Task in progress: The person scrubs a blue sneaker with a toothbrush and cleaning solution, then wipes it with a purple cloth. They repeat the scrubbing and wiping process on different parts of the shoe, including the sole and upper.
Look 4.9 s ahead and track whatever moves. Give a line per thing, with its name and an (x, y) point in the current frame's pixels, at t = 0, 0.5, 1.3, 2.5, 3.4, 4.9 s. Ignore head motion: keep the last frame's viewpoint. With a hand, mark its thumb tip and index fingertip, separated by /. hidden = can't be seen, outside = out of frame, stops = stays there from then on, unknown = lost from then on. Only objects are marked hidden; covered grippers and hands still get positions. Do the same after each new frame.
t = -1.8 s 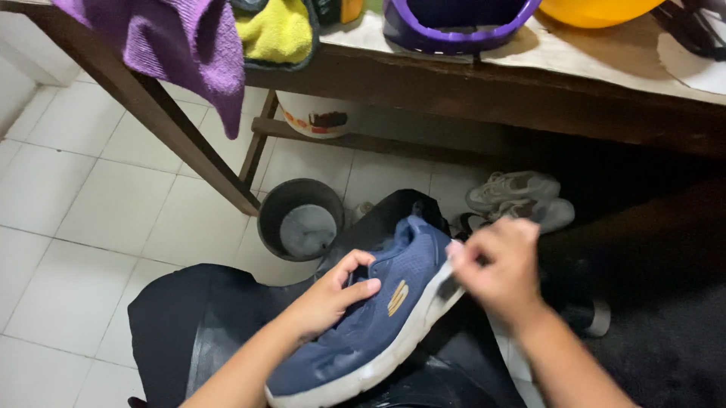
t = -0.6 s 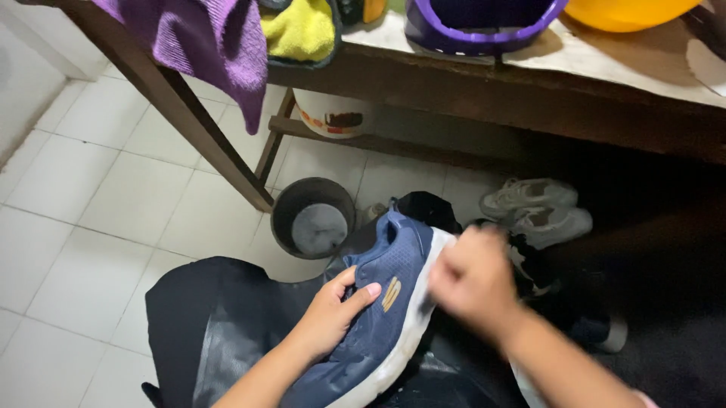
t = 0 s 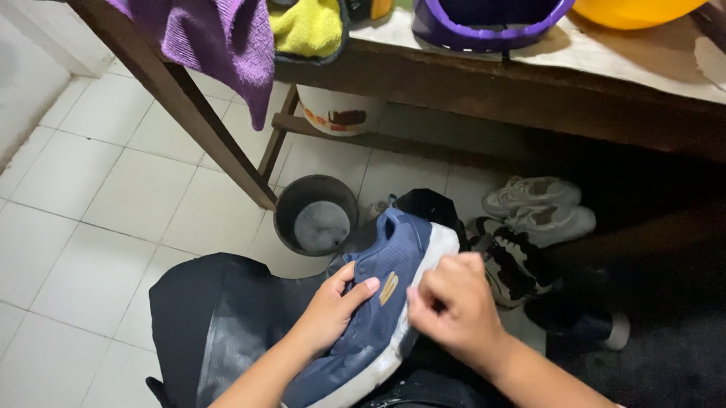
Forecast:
black toothbrush: (440, 306) (450, 299) (472, 272) (446, 304) (482, 263) (477, 220)
right hand: (430, 273)/(448, 288) (427, 283)/(450, 302) (448, 261)/(466, 281) (432, 279)/(453, 295) (460, 249)/(476, 269) (449, 223)/(467, 229)

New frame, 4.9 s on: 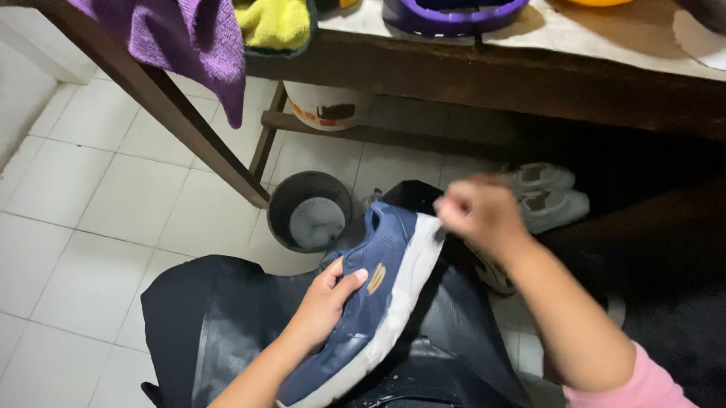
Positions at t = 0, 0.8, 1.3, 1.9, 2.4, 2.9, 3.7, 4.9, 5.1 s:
black toothbrush: (467, 211) (455, 244) (453, 249) (444, 260) (463, 229) (468, 225) (450, 257) (457, 228) (453, 247)
right hand: (440, 215)/(457, 220) (438, 225)/(455, 238) (430, 239)/(454, 255) (429, 236)/(449, 255) (437, 226)/(451, 242) (448, 218)/(463, 232) (425, 251)/(440, 264) (429, 224)/(451, 233) (423, 237)/(446, 251)

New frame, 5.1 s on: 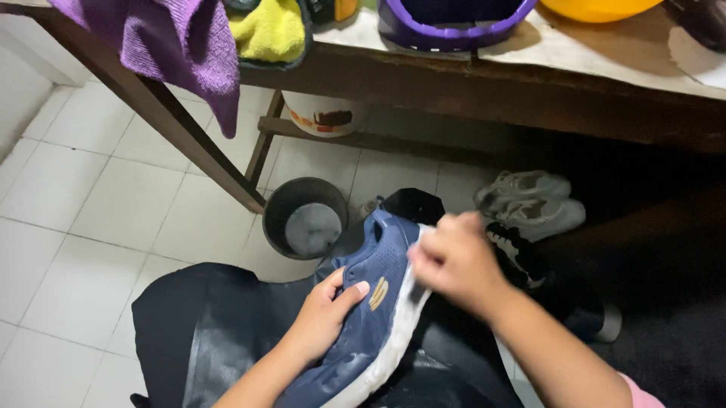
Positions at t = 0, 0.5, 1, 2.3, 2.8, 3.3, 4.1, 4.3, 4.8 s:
blue sneaker with white sole: (365, 315) (385, 282) (458, 211) (377, 288) (367, 297) (364, 299) stops
black toothbrush: (447, 256) (545, 212) outside (441, 304) (430, 312) (438, 301) (435, 288) (433, 305) (412, 333)
left hand: (364, 285)/(374, 275) (368, 252)/(386, 240) (473, 151)/(494, 145) (361, 254)/(367, 247) (344, 261)/(350, 252) (335, 267)/(343, 257) stops
right hand: (417, 246)/(440, 259) (516, 204)/(522, 199) outside (405, 290)/(436, 310) (385, 316)/(419, 332) (394, 296)/(421, 320) (402, 284)/(431, 309) (389, 303)/(423, 324) (375, 326)/(414, 343)

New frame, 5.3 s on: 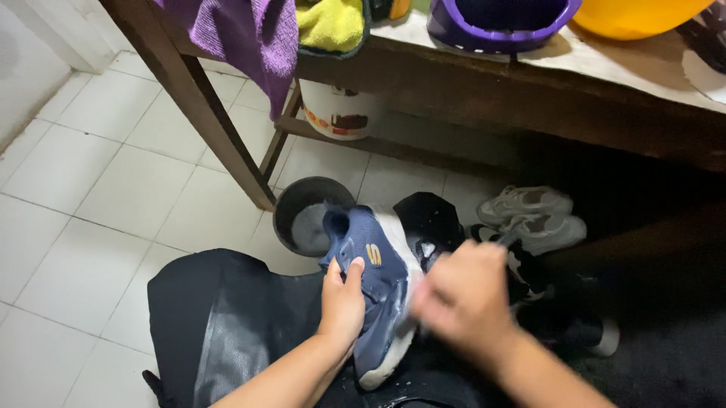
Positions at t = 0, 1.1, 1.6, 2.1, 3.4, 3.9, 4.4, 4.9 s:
black toothbrush: (456, 290) (466, 277) (470, 283) (461, 292) (470, 287) (460, 271) (459, 299) (455, 327)
left hand: (356, 258)/(361, 248) (357, 259)/(362, 251) (356, 260)/(363, 252) (356, 260)/(362, 252) (355, 260)/(362, 256) (359, 261)/(353, 254) (357, 262)/(350, 256) (370, 254)/(365, 243)
right hand: (414, 283)/(437, 305) (431, 270)/(458, 295) (428, 274)/(453, 297) (426, 280)/(453, 306) (427, 280)/(450, 301) (427, 263)/(450, 285) (411, 289)/(440, 318) (412, 301)/(445, 328)

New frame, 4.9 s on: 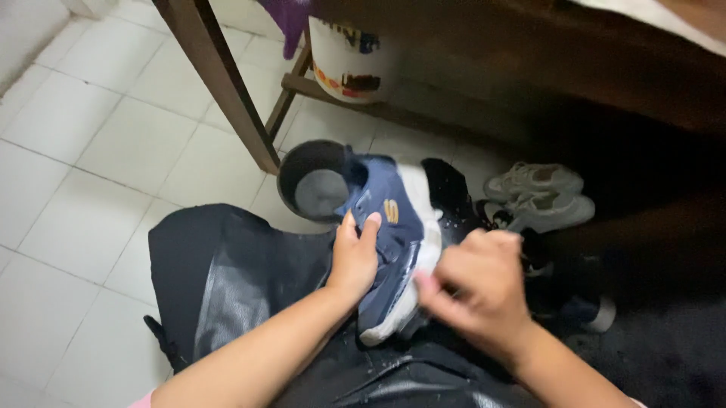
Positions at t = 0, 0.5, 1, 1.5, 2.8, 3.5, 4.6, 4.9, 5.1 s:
blue sneaker with white sole: (396, 247) (407, 239) (407, 243) (407, 240) (400, 244) (397, 246) (397, 242) (393, 248) (380, 244)
black toothbrush: (465, 286) (498, 222) (483, 229) (475, 251) (486, 204) (477, 220) (491, 233) (488, 236) (440, 269)
left hand: (378, 214)/(372, 204) (388, 212)/(387, 202) (390, 211)/(387, 201) (388, 212)/(389, 204) (383, 210)/(390, 210) (384, 212)/(389, 210) (378, 213)/(385, 214) (373, 217)/(381, 216) (362, 218)/(370, 218)
right hand: (422, 258)/(454, 286) (462, 214)/(489, 247) (451, 219)/(474, 242) (447, 228)/(471, 248) (448, 203)/(467, 219) (435, 217)/(457, 222) (440, 238)/(460, 248) (444, 238)/(459, 250) (407, 263)/(417, 270)

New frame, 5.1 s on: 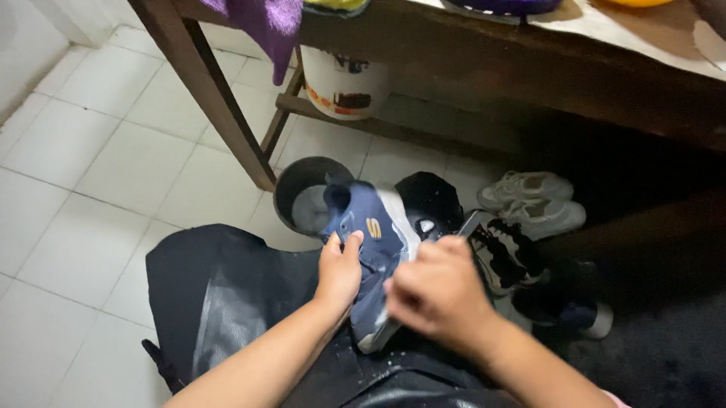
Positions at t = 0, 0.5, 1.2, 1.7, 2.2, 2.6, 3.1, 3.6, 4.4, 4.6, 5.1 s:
blue sneaker with white sole: (375, 261) (381, 269) (385, 261) (398, 257) (403, 256) (402, 258) (398, 258) (369, 257) (369, 235) (398, 218) (404, 259)
black toothbrush: (431, 283) (455, 282) (452, 269) (466, 257) (481, 216) (470, 244) (476, 247) (456, 240) (437, 252) (458, 259) (446, 301)
left hand: (357, 236)/(364, 236) (365, 238)/(368, 244) (373, 233)/(375, 237) (391, 227)/(391, 232) (397, 230)/(398, 235) (391, 232)/(397, 235) (385, 233)/(391, 234) (352, 227)/(361, 229) (355, 210)/(364, 209) (370, 235)/(389, 214) (407, 329)/(420, 191)
right hand: (400, 279)/(410, 285) (406, 277)/(433, 290) (424, 250)/(445, 270) (438, 244)/(457, 260) (456, 209)/(472, 223) (454, 220)/(471, 233) (451, 235)/(468, 248) (423, 235)/(443, 254) (390, 297)/(394, 199) (422, 272)/(434, 190) (423, 294)/(418, 221)

